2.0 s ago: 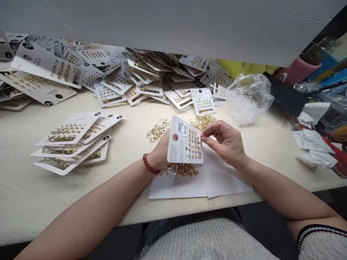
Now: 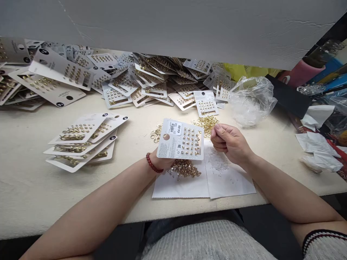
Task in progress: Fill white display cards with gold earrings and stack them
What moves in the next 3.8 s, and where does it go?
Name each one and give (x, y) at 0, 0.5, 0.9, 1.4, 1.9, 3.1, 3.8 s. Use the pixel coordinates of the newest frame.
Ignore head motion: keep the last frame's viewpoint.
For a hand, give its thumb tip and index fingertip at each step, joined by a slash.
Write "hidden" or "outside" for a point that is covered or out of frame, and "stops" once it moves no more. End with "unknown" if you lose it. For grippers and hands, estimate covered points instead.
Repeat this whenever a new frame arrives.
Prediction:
white display card with gold earrings: hidden (183, 138) (189, 135) (206, 120) (216, 114) (209, 120) (212, 121)
small white price sticker: hidden (178, 126) (185, 123) hidden hidden hidden hidden
right hand: (215, 125)/(214, 138) (210, 129)/(210, 136) (195, 159)/(204, 147) (208, 135)/(219, 144) (217, 124)/(224, 136) (209, 131)/(215, 139) (208, 134)/(209, 139)

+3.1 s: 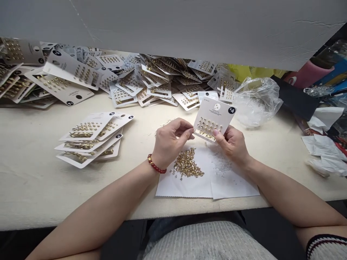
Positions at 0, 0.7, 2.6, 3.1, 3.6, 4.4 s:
white display card with gold earrings: (214, 120) (216, 121) hidden (177, 131) (183, 140) (184, 140)
small white price sticker: hidden hidden hidden (171, 118) (182, 127) (183, 126)
right hand: (213, 131)/(219, 140) (212, 135)/(213, 139) (198, 145)/(196, 147) (197, 145)/(197, 148) (206, 134)/(207, 135) (204, 137)/(205, 139)

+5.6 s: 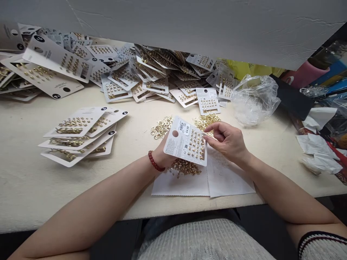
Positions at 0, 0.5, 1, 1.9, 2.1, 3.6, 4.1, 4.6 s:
white display card with gold earrings: (187, 142) (182, 138) (178, 134) (181, 138) (182, 139) (185, 142) hidden hidden
small white price sticker: (184, 129) (180, 125) (175, 121) (180, 125) (182, 126) (186, 129) hidden hidden
right hand: (204, 136)/(204, 135) (205, 136)/(206, 137) (211, 131)/(207, 130) (210, 132)/(206, 126) (206, 138)/(208, 134) (205, 136)/(204, 138) stops

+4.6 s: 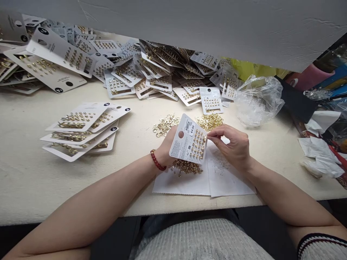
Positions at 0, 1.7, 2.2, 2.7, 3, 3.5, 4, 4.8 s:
white display card with gold earrings: hidden hidden hidden (192, 147) (193, 148) (184, 139) (187, 138) (199, 121)
small white price sticker: hidden hidden hidden (194, 134) (196, 137) (183, 124) (185, 122) (204, 107)
right hand: (208, 136)/(208, 137) (211, 136)/(207, 141) (208, 138)/(208, 140) (208, 138)/(212, 146) (209, 137)/(213, 149) (211, 132)/(214, 134) (210, 135)/(210, 137) (219, 129)/(220, 132)

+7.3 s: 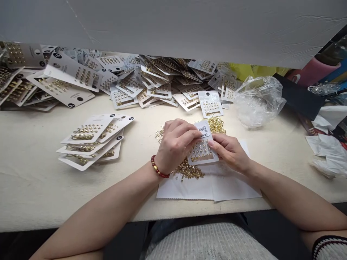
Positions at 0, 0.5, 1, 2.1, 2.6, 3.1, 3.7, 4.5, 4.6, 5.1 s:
white display card with gold earrings: (202, 143) (201, 149) (198, 152) (204, 144) (201, 147) (68, 118) (101, 124) (57, 108) (55, 107) (73, 116)
left hand: (202, 137)/(204, 138) (197, 135)/(198, 135) (204, 137)/(200, 141) (180, 117)/(182, 120) (155, 215)/(157, 188) (70, 138)/(61, 132) (118, 128)/(97, 124) (44, 114)/(28, 98) (43, 114)/(28, 98) (145, 142)/(142, 130)
right hand: (208, 141)/(206, 149) (206, 143)/(210, 153) (203, 143)/(213, 154) (213, 136)/(223, 149) (214, 140)/(223, 153) (217, 135)/(208, 142) (212, 138)/(206, 144) (212, 137)/(207, 143) (212, 137)/(207, 143) (218, 132)/(211, 138)

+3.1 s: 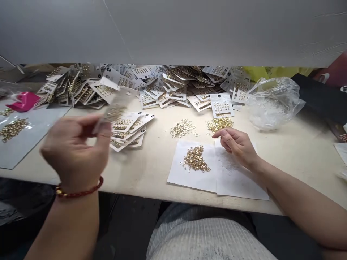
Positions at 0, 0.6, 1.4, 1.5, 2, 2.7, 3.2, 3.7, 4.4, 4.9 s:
white display card with gold earrings: (115, 110) (132, 118) (107, 105) (106, 104) (116, 111) (129, 120) stops
white display card with gold earrings: (222, 105) (222, 105) (222, 105) (222, 105) (222, 105) (223, 99) (222, 123) (225, 119) (230, 115) (225, 120)
left hand: (115, 124)/(110, 119) (142, 122)/(129, 118) (99, 109)/(92, 98) (99, 109)/(92, 98) (162, 133)/(160, 123) (218, 106)/(213, 108) (203, 125)/(201, 126) (198, 134)/(198, 132) (205, 127)/(206, 133) (210, 128)/(208, 131)
right hand: (222, 131)/(214, 138) (218, 134)/(213, 140) (219, 133)/(214, 139) (218, 133)/(214, 139) (224, 128)/(218, 135) (229, 124)/(222, 132) (229, 122)/(234, 135) (230, 120)/(230, 130) (236, 116)/(236, 127) (227, 123)/(224, 126)

